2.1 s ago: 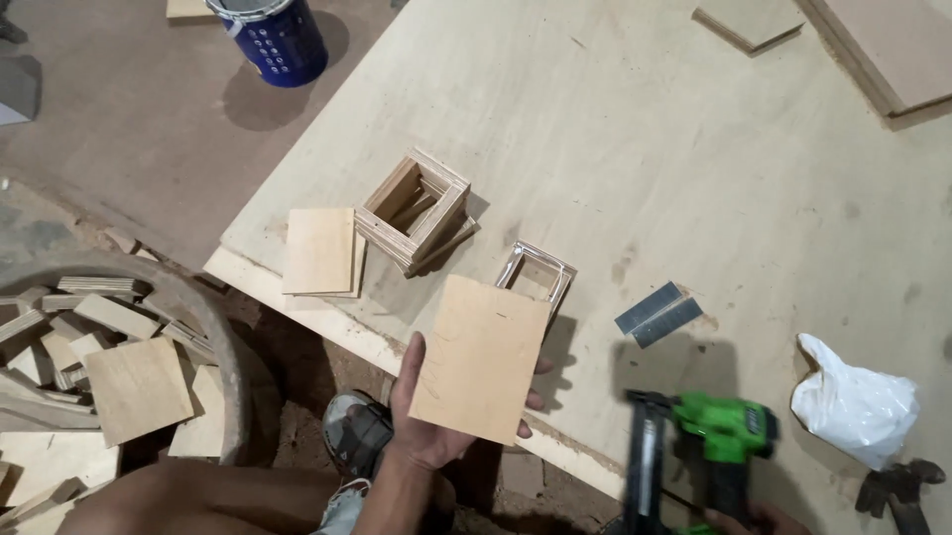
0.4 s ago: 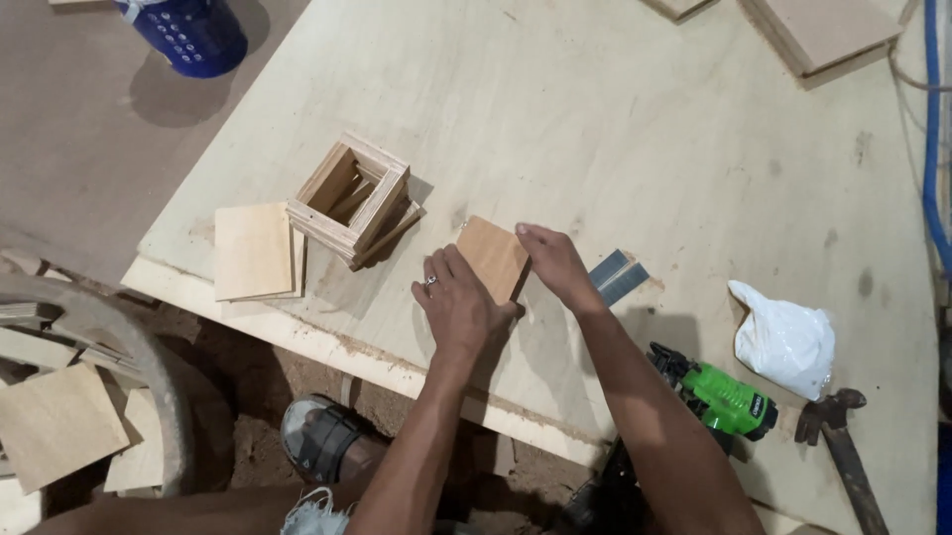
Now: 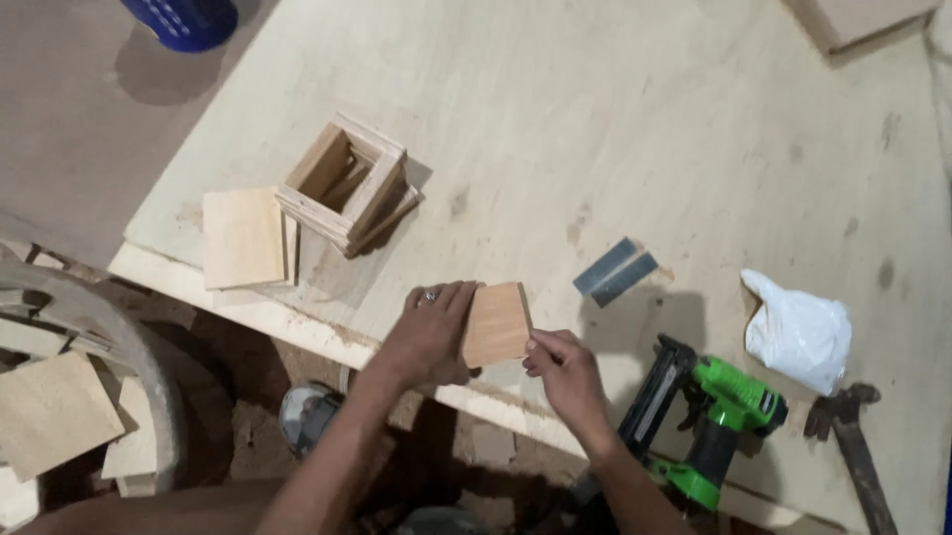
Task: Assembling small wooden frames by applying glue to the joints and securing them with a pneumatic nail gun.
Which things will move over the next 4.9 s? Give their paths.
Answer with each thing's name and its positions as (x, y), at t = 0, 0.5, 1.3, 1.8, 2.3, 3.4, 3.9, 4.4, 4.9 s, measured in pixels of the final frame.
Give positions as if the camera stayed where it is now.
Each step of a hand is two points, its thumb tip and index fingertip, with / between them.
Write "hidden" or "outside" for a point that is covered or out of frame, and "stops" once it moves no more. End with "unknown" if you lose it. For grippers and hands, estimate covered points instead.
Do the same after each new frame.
green pneumatic nail gun: (702, 421) (702, 421) (702, 421) (702, 421) (702, 421) (593, 333) (567, 333) (579, 381) (572, 388)
left hand: (466, 379)/(476, 288) (469, 386)/(486, 297) (488, 382)/(488, 293) (485, 382)/(489, 296) (481, 383)/(488, 296) (481, 376)/(489, 301) stops
right hand: (533, 346)/(527, 337) (516, 375)/(523, 351) (508, 372)/(519, 350) (513, 367)/(516, 353) (514, 365)/(515, 363) (570, 374)/(592, 385) (556, 369)/(568, 378) (576, 421)/(587, 440) (564, 423)/(575, 434)

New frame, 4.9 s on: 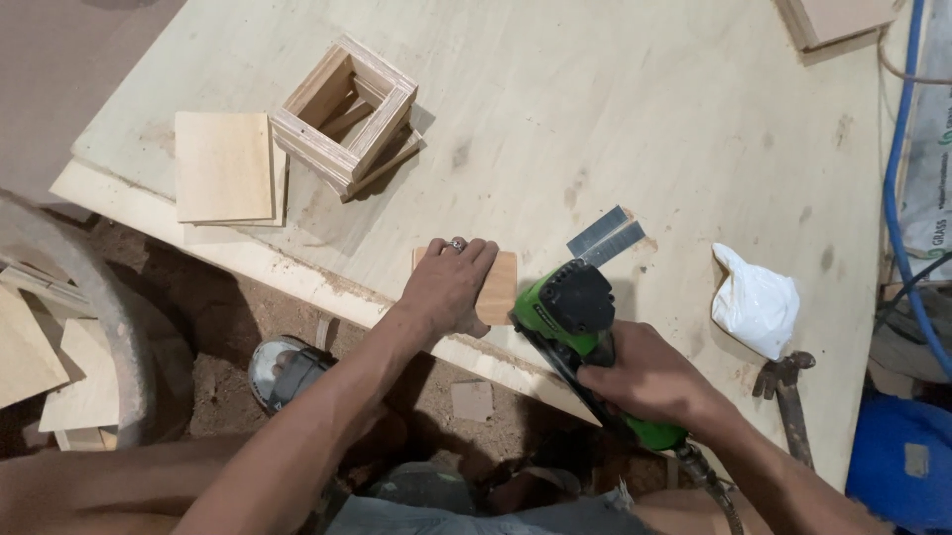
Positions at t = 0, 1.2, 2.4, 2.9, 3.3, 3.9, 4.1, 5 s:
thin rectangular plywood panel: (478, 287) (492, 315) (490, 299) (492, 300) (493, 299) (490, 299) (491, 298) (485, 288)
green pneumatic nail gun: (585, 339) (682, 330) (604, 315) (602, 343) (588, 358) (596, 333) (598, 330) (601, 318)
left hand: (477, 329)/(493, 256) (441, 314)/(525, 249) (468, 332)/(506, 271) (469, 333)/(505, 272) (470, 335)/(505, 272) (469, 334)/(504, 275) (470, 337)/(506, 273) (495, 265)/(477, 242)
right hand: (575, 371)/(582, 382) (664, 355)/(670, 370) (601, 351)/(600, 352) (590, 373)/(597, 389) (582, 395)/(592, 396) (599, 366)/(594, 368) (606, 370)/(605, 372) (578, 344)/(600, 370)

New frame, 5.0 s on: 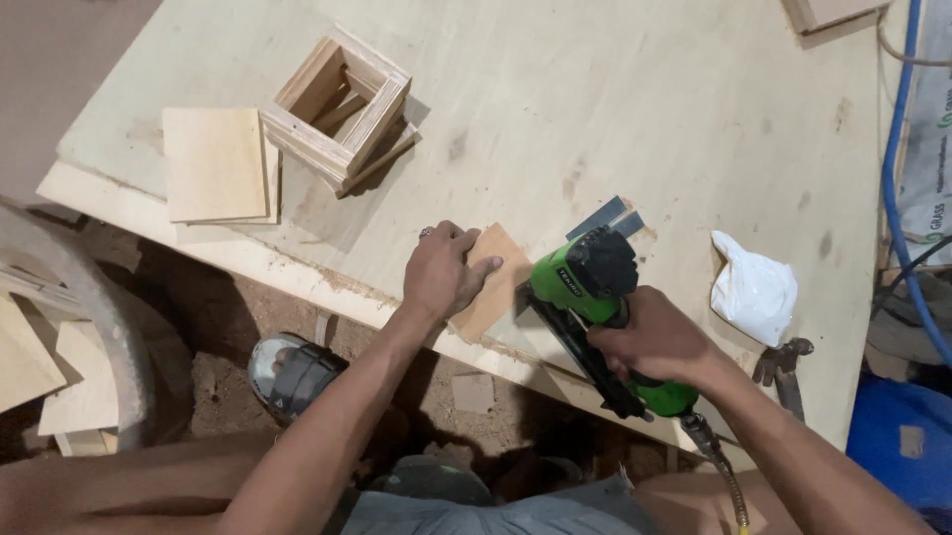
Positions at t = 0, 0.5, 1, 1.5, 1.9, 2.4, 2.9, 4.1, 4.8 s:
thin rectangular plywood panel: (485, 282) (484, 282) (487, 282) (484, 292) (510, 212) (521, 265) stops
green pneumatic nail gun: (602, 312) (584, 329) (564, 344) (674, 329) (696, 339) (658, 325) (631, 298) (610, 308) (627, 316)
left hand: (495, 259)/(475, 236) (495, 259)/(474, 241) (495, 260)/(477, 237) (518, 293)/(497, 246) (521, 295)/(458, 180) (514, 324)/(483, 235) (505, 319)/(478, 245) (504, 318)/(476, 242) (507, 319)/(479, 237)
right hand: (580, 338)/(602, 364) (570, 349)/(590, 379) (552, 359)/(568, 380) (647, 352)/(656, 386) (667, 359)/(675, 390) (639, 353)/(654, 382) (615, 324)/(632, 355) (596, 336)/(615, 367) (612, 339)/(618, 356)

